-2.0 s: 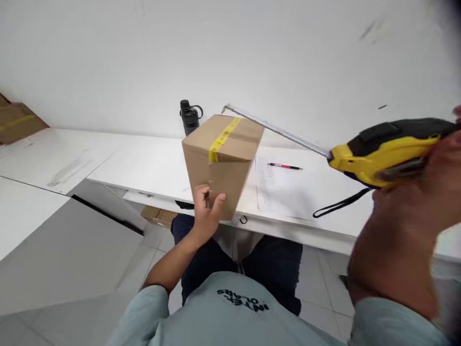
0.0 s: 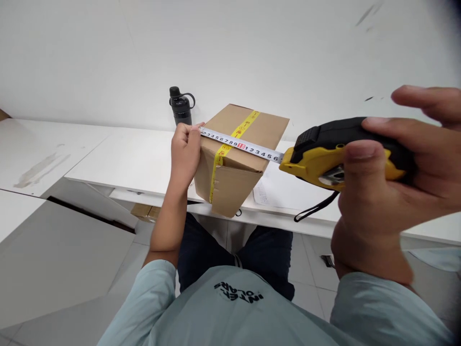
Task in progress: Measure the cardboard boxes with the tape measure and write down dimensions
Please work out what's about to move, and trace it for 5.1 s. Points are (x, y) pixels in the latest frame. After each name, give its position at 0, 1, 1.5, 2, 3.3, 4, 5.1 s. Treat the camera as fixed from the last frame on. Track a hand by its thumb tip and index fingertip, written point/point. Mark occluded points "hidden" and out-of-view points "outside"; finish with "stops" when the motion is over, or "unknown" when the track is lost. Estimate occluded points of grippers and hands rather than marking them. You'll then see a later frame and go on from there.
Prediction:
cardboard box with yellow tape: (238, 156) (236, 154) (206, 144) (203, 154) (211, 160) (205, 156) (205, 156)
yellow and black tape measure: (342, 155) (324, 143) (283, 144) (265, 144) (231, 138) stops
red and black pen: (282, 160) (282, 160) (282, 160) (282, 160) (282, 160) (283, 155) (296, 161)
left hand: (196, 123)/(198, 135) (195, 118)/(198, 123) (146, 116)/(154, 126) (160, 164)/(161, 167) (181, 161)/(168, 154) (270, 194)/(268, 183) (269, 188)/(270, 189)
right hand: (356, 148)/(369, 116) (335, 144)/(347, 119) unknown

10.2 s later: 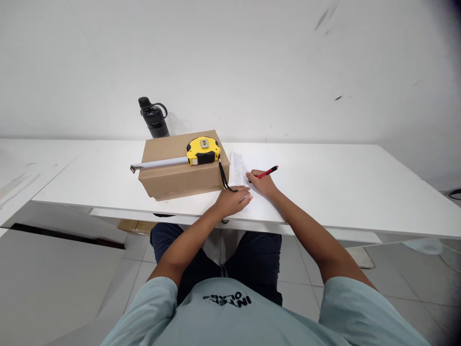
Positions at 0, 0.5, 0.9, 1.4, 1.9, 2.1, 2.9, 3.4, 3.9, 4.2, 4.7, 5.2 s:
left hand: (250, 197)/(250, 197) (250, 196)/(250, 196) (250, 197)/(250, 196) (250, 197)/(250, 196) (250, 197)/(250, 197) (250, 197)/(250, 196) (249, 197)/(250, 197) (250, 197)/(250, 196) (250, 197)/(251, 196) (249, 198)/(250, 196) (251, 200)/(253, 197) (181, 181)/(187, 173)
right hand: (245, 174)/(254, 182) (246, 174)/(256, 181) (246, 175)/(255, 182) (246, 175)/(258, 180) (246, 175)/(257, 181) (246, 175)/(256, 181) (245, 174)/(255, 181) (246, 174)/(255, 181) (245, 172)/(255, 181) (257, 164)/(252, 170) (270, 168)/(270, 163) (268, 164)/(268, 162)

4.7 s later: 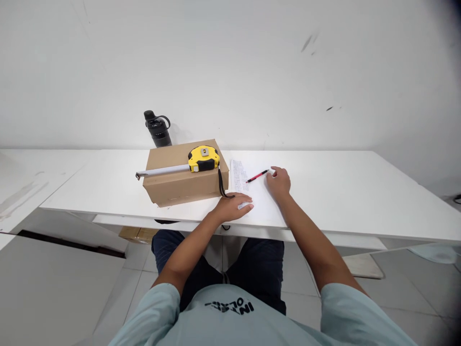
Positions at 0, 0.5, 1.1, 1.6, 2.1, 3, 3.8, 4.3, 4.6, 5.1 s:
cardboard box with yellow tape: (185, 176) (185, 176) (188, 178) (192, 182) (188, 182) (189, 174) (187, 175) (202, 175) (198, 180) (192, 194)
yellow and black tape measure: (204, 159) (204, 159) (202, 162) (203, 161) (201, 165) (238, 152) (239, 148) (258, 144) (260, 146) (246, 153)
left hand: (251, 205)/(253, 202) (183, 186)/(189, 179) (155, 184)/(154, 177) (157, 185)/(154, 176) (164, 187)/(152, 176) (160, 186)/(150, 174) (157, 180)/(134, 179) (151, 165)/(155, 168) (160, 168)/(157, 166) (152, 187)/(145, 184)
right hand: (269, 174)/(269, 169) (267, 170)/(267, 168) (197, 151)/(201, 142) (200, 169)/(203, 140) (191, 166)/(194, 152) (237, 135)/(231, 142) (242, 132)/(237, 138) (259, 124)/(258, 128) (261, 125)/(264, 127) (245, 135)/(243, 139)

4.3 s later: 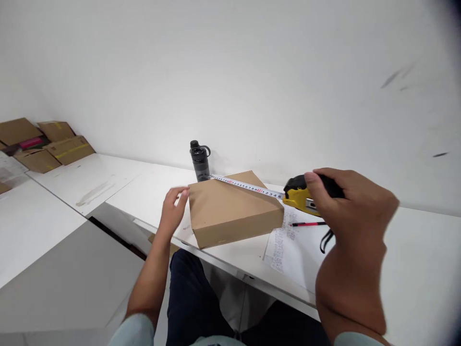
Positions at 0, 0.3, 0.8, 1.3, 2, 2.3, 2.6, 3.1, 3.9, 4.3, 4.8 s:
cardboard box with yellow tape: (234, 209) (230, 210) (219, 226) (221, 226) (219, 220) (218, 220) (217, 220) (218, 220) (218, 218) (217, 218) (216, 212)
yellow and black tape measure: (308, 194) (306, 197) (281, 204) (308, 209) (308, 204) (320, 201) (316, 199) (300, 194) (287, 195) (280, 190) (279, 192)
left hand: (187, 191)/(191, 191) (195, 192)/(194, 187) (184, 211)/(180, 204) (198, 211)/(202, 193) (196, 207)/(200, 190) (197, 207)/(200, 191) (197, 207)/(199, 190) (196, 207)/(200, 191) (196, 206)/(197, 189) (197, 206)/(193, 190) (194, 206)/(190, 194)
right hand: (312, 174)/(311, 175) (315, 176)/(319, 176) (290, 183)/(289, 185) (314, 183)/(310, 190) (301, 178)/(307, 187) (319, 174)/(321, 183) (319, 172)/(320, 179) (299, 169)/(300, 177) (291, 166)/(294, 179) (288, 173)/(282, 177) (285, 169)/(283, 176)

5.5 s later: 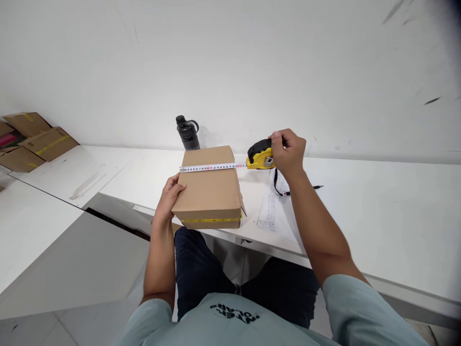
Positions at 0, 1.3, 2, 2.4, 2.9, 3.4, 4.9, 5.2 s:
cardboard box with yellow tape: (208, 187) (212, 194) (198, 186) (200, 182) (205, 184) (203, 185) (213, 186) (212, 182)
yellow and black tape measure: (262, 155) (251, 162) (274, 149) (257, 159) (255, 162) (253, 160) (254, 165) (252, 161)
left hand: (185, 184)/(183, 174) (186, 190)/(186, 178) (165, 194)/(169, 186) (168, 198)/(172, 198) (174, 192)/(176, 187) (190, 193)/(179, 172) (195, 191)/(185, 171) (196, 189)/(186, 170)
right hand: (274, 133)/(270, 141) (246, 151)/(247, 150) (292, 131)/(287, 137) (265, 142)/(262, 146) (259, 146)/(256, 150) (257, 142)/(254, 146) (252, 149)/(246, 146) (252, 164)/(255, 127)

